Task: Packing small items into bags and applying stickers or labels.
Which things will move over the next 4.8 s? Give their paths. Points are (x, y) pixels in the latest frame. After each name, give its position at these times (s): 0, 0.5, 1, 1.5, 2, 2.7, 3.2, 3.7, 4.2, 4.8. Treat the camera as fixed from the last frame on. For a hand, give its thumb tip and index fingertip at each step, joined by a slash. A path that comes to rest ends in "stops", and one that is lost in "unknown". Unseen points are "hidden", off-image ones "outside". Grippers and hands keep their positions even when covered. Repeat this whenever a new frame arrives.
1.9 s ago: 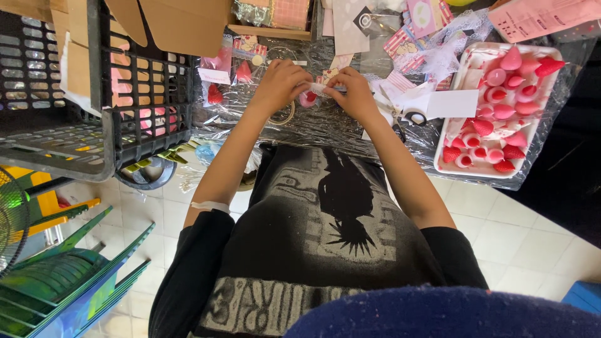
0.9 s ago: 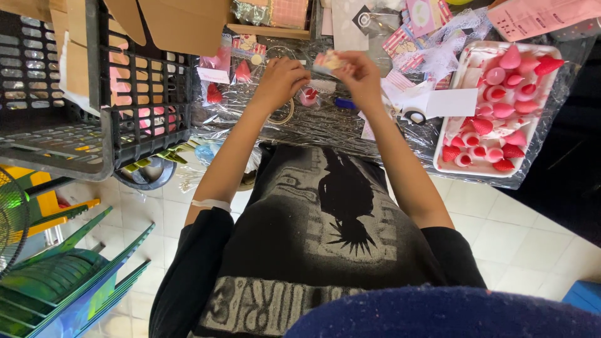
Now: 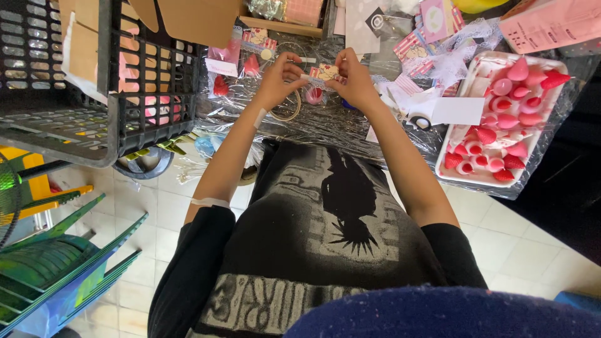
striped cartoon header card: (324, 72) (322, 73) (322, 75) (320, 68) (321, 65) (325, 69) (323, 68) (324, 65) (325, 67) (355, 70)
left hand: (306, 83)/(299, 62) (307, 85)/(301, 61) (307, 85)/(307, 64) (306, 68)/(304, 66) (307, 68)/(305, 65) (310, 71)/(307, 67) (309, 70)/(306, 67) (311, 67)/(310, 61) (317, 73)/(313, 66) (354, 93)/(353, 82)
right hand: (326, 83)/(338, 64) (324, 84)/(334, 60) (324, 86)/(331, 64) (327, 82)/(337, 62) (332, 74)/(335, 60) (336, 84)/(343, 69) (338, 79)/(343, 70) (339, 73)/(341, 70) (339, 71)/(340, 70) (355, 78)/(354, 80)

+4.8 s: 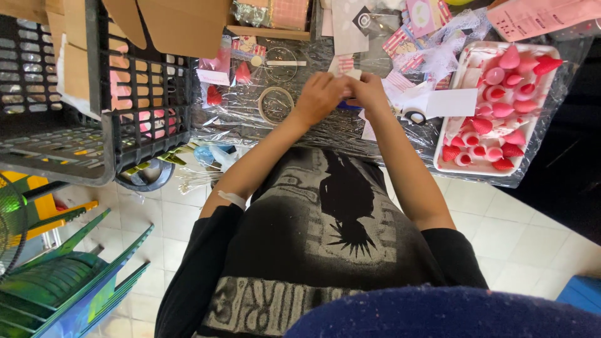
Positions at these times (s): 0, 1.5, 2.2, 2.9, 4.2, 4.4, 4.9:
small clear bag with pink item: hidden (320, 93) (319, 95) (302, 90) (322, 96) stops
striped cartoon header card: (346, 69) (337, 75) (334, 79) (308, 69) (335, 79) (336, 78) (340, 77)
blue stapler: (348, 106) (348, 106) (348, 106) (348, 99) (368, 67) (370, 66) (365, 70)
left hand: (346, 91)/(344, 80) (323, 70)/(326, 66) (322, 78)/(325, 74) (296, 72)/(296, 69) (323, 80)/(321, 73) (323, 80)/(322, 74) (327, 78)/(327, 70)
right hand: (346, 76)/(346, 78) (342, 87)/(343, 79) (339, 90)/(343, 79) (350, 113)/(352, 93) (387, 48)/(374, 54) (393, 46)/(374, 53) (379, 49)/(366, 58)

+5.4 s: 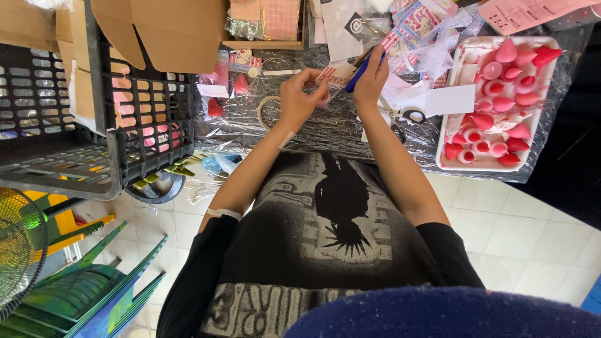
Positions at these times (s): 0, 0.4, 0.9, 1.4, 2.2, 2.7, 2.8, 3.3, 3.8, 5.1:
small clear bag with pink item: (324, 97) (325, 99) (319, 100) (324, 98) (328, 95) (320, 89) (322, 91) (317, 82) (313, 99) (319, 86)
striped cartoon header card: (337, 75) (338, 77) (329, 77) (329, 76) (338, 76) (334, 65) (332, 63) (334, 72) (327, 78) (336, 71)
blue stapler: (362, 69) (362, 69) (368, 69) (347, 62) (368, 58) (345, 83) (349, 84) (359, 85) (362, 81) (358, 71)
left hand: (326, 79)/(325, 75) (329, 82)/(328, 77) (317, 82)/(315, 78) (327, 82)/(323, 77) (327, 80)/(316, 74) (323, 89)/(319, 76) (327, 92)/(326, 83) (332, 80)/(326, 63) (324, 84)/(323, 82) (335, 82)/(331, 75)
right hand: (381, 49)/(365, 57) (379, 49)/(362, 62) (392, 49)/(371, 59) (363, 42)/(351, 53) (399, 40)/(376, 44) (324, 79)/(330, 80) (330, 83)/(342, 83) (340, 90)/(349, 82) (345, 73)/(347, 74) (381, 44)/(361, 58)

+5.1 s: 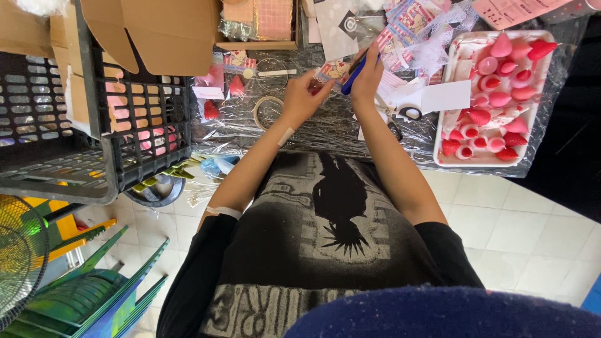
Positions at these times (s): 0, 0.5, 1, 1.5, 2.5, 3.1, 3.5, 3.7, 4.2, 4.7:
small clear bag with pink item: (316, 87) (317, 88) (317, 88) (317, 88) (303, 96) (308, 88) (314, 91) stops
striped cartoon header card: (333, 72) (334, 73) (334, 73) (335, 73) (313, 70) (324, 72) (327, 71) (326, 73) (326, 73) (320, 68)
blue stapler: (355, 71) (355, 72) (355, 72) (356, 72) (351, 63) (354, 62) (361, 58) (359, 58) (360, 57) (365, 62)
left hand: (333, 83)/(328, 76) (333, 83)/(328, 77) (334, 84)/(330, 77) (333, 84)/(330, 78) (311, 78)/(311, 81) (323, 80)/(322, 78) (326, 80)/(323, 75) (326, 81)/(323, 77) (325, 80)/(324, 79) (319, 76)/(319, 75)
right hand: (378, 45)/(358, 59) (377, 44)/(357, 60) (379, 46)/(359, 62) (380, 46)/(360, 61) (364, 50)/(355, 49) (363, 38)/(357, 46) (384, 32)/(373, 38) (374, 32)/(365, 38) (370, 31)/(365, 34) (357, 46)/(362, 51)

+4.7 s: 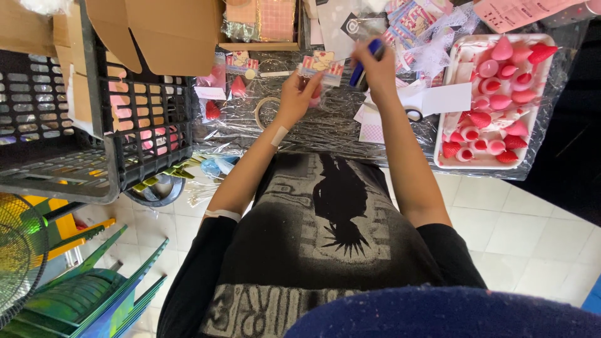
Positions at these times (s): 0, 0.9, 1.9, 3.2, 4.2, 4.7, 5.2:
striped cartoon header card: (321, 68) (312, 66) (307, 63) (301, 78) (304, 81) (307, 80) (310, 82)
blue stapler: (365, 62) (351, 73) (343, 76) (339, 85) (339, 84) (340, 84) (345, 55)
left hand: (319, 76)/(319, 74) (319, 79)/(314, 69) (309, 75)/(310, 71) (307, 83)/(306, 73) (309, 86)/(310, 74) stops
right hand: (357, 46)/(363, 51) (334, 67)/(346, 59) (325, 73)/(338, 66) (323, 83)/(335, 74) (324, 81)/(336, 75) (325, 80)/(337, 76) (352, 32)/(347, 37)

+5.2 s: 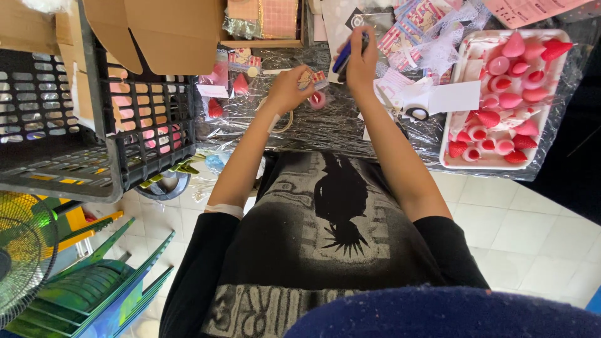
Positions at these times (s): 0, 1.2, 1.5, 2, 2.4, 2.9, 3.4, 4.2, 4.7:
small clear bag with pink item: (316, 98) (325, 100) (325, 100) (330, 99) hidden hidden hidden hidden hidden
striped cartoon header card: (313, 81) (323, 89) (326, 89) (330, 91) (333, 90) (329, 93) stops
blue stapler: (348, 54) (338, 66) (343, 65) (342, 70) stops
left hand: (314, 85)/(312, 75) (323, 94)/(320, 87) (321, 95)/(317, 89) (325, 97)/(321, 92) (328, 99)/(329, 83) (331, 99)/(330, 87) stops
right hand: (357, 30)/(351, 35) (357, 40)/(345, 47) (362, 40)/(350, 48) (362, 47)/(351, 51) (359, 49)/(346, 57) (362, 52)/(348, 62) (360, 52)/(347, 62) stops

